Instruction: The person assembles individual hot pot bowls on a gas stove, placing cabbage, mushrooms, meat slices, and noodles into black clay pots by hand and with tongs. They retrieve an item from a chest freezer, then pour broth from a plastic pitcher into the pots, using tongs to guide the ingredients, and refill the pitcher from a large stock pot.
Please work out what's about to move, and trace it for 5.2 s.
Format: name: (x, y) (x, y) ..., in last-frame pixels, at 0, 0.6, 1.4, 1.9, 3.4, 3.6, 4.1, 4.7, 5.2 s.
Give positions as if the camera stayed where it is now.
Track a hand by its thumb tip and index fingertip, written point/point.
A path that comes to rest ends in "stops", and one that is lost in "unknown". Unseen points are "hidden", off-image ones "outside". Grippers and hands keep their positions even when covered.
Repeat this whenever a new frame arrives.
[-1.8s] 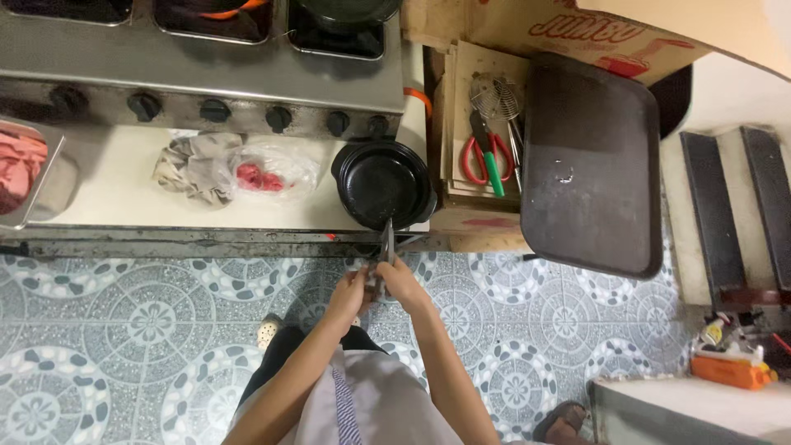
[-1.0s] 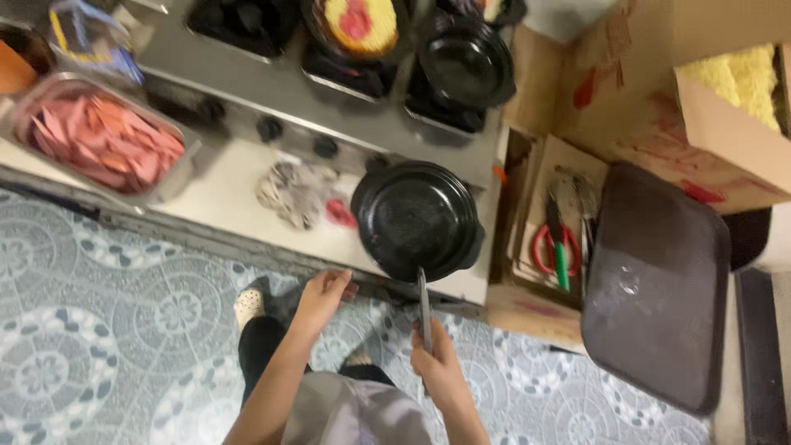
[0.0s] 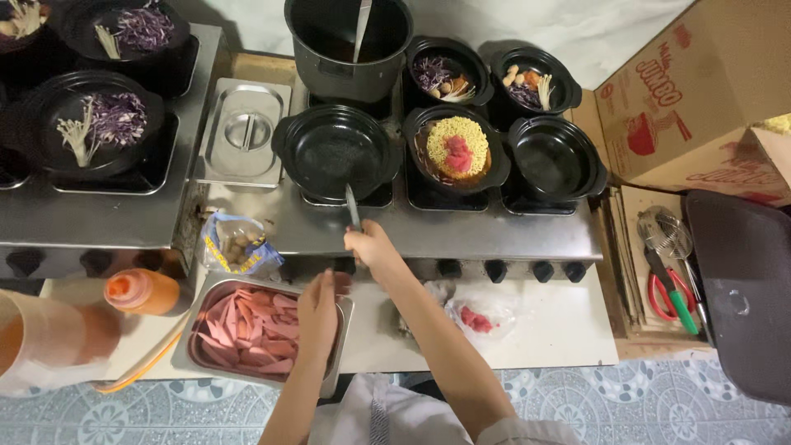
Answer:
empty black clay pot: (336, 152) (347, 137) (419, 154) stops
metal pot gripper: (353, 213) (357, 206) (582, 312) (581, 302) (576, 308) stops
small clear bag of red meat: (480, 316) (480, 316) (475, 303) (480, 297) (484, 289) (491, 284) (489, 288) (481, 292) (468, 297)
red meat slice: hidden hidden hidden hidden hidden (515, 160) (467, 133) (520, 240) hidden
left hand: (327, 274)/(345, 280) (343, 270)/(356, 275) (502, 318)/(480, 312) (504, 323)/(492, 322) (500, 314)/(490, 298) (507, 303)/(490, 291) (505, 297)/(491, 286) (493, 302)/(478, 290) (502, 313)/(485, 292)
right hand: (346, 240)/(350, 234) (349, 223)/(347, 230) (593, 337)/(592, 308) (560, 314)/(570, 288) (568, 251)/(563, 234) (519, 167)/(515, 158) (470, 135)/(465, 133) (530, 243)/(524, 235) (533, 287)/(519, 274)

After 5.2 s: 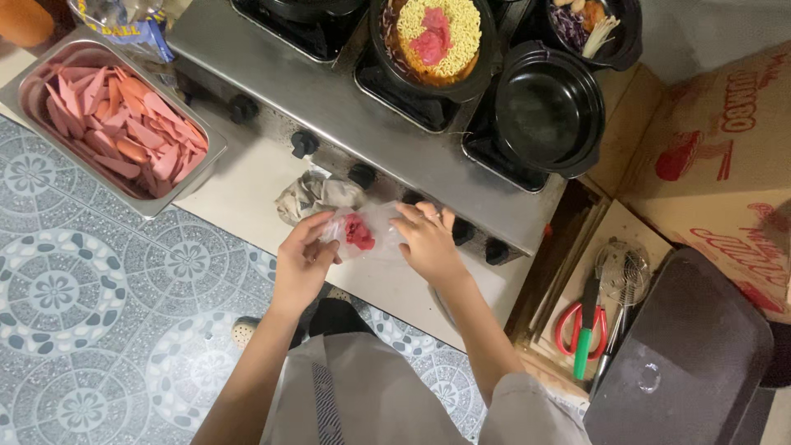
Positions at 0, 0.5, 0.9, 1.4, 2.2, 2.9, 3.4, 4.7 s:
small clear bag of red meat: (362, 231) (361, 235) (276, 275) outside outside outside hidden hidden
left hand: (335, 247)/(331, 216) (324, 248)/(319, 219) (261, 292)/(256, 250) outside outside unknown
right hand: (402, 246)/(394, 224) (400, 282)/(404, 260) (294, 291)/(292, 247) outside outside outside unknown

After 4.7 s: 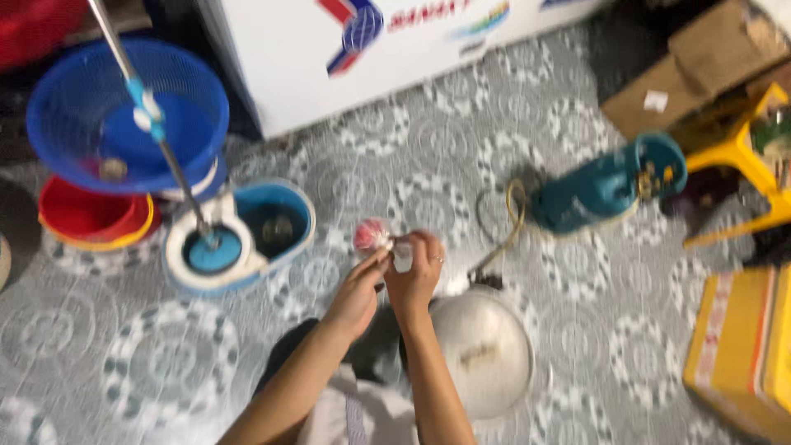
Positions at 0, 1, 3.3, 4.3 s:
small clear bag of red meat: (373, 236) outside hidden hidden
left hand: (380, 261)/(389, 246) outside outside (263, 85)/(264, 83)
right hand: (392, 255)/(402, 241) outside outside outside

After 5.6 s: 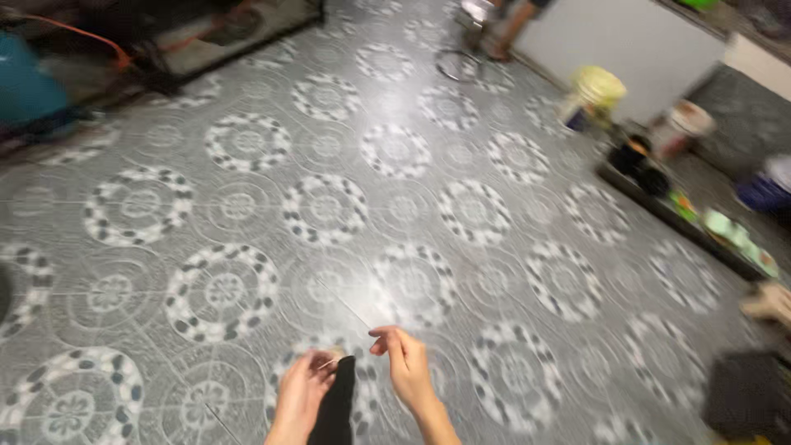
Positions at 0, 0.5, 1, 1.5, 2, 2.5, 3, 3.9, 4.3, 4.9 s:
left hand: (309, 348)/(322, 352) (300, 148)/(311, 151) (259, 50)/(275, 54) outside outside outside outside outside outside outside
right hand: (392, 330)/(376, 331) (409, 171)/(410, 169) (341, 41)/(339, 32) outside outside outside outside outside outside outside

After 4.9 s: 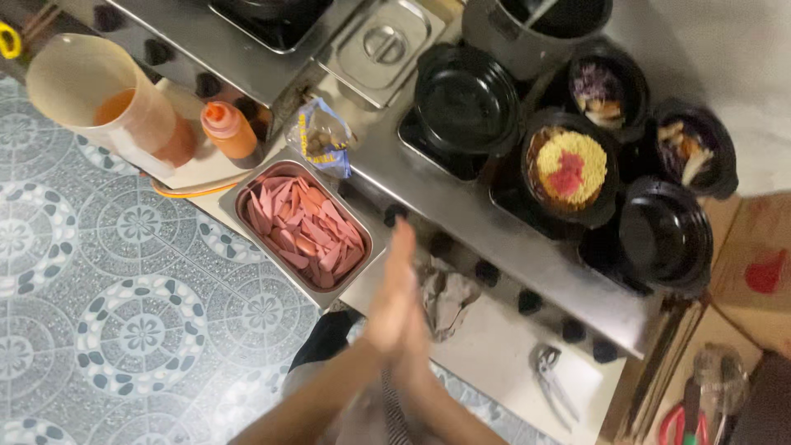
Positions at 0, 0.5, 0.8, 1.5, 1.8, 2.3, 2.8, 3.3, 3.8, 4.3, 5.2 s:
crumpled grey cloth: (446, 297) (446, 297) (433, 296) (390, 332) stops
left hand: (403, 267)/(397, 225) (372, 314)/(394, 315) (223, 275)/(237, 332) (10, 252)/(24, 307) outside outside outside outside outside outside outside
right hand: (409, 292)/(408, 250) (450, 284)/(440, 272) (456, 315)/(438, 319) (391, 357)/(354, 380) (255, 290)/(200, 291) (208, 413)/(201, 404) outside outside outside outside outside

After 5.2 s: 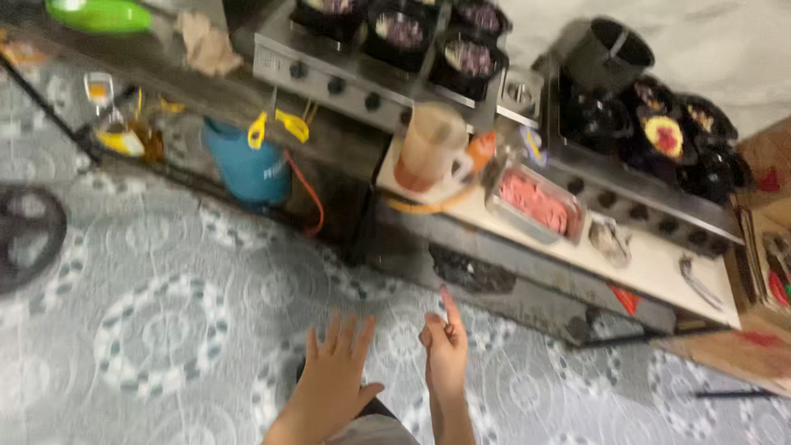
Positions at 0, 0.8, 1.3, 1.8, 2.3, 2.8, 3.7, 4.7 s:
clear blue-and-yellow bag of fish balls: (531, 145) (531, 145) (531, 145) (518, 177) (520, 172) (559, 66) (384, 119) (413, 129)
left hand: (380, 385)/(368, 319) (368, 125)/(367, 88) (407, 137)/(423, 118) (461, 130)/(465, 118) (463, 133)/(465, 124) (460, 99)/(456, 98) (371, 101)/(379, 101) (376, 105)/(405, 108)
right hand: (431, 317)/(443, 290) (382, 103)/(415, 104) (468, 146)/(479, 142) (527, 167)/(535, 168) (561, 153)/(563, 157) (597, 42)/(601, 44) (380, 122)/(376, 110) (406, 125)/(400, 117)

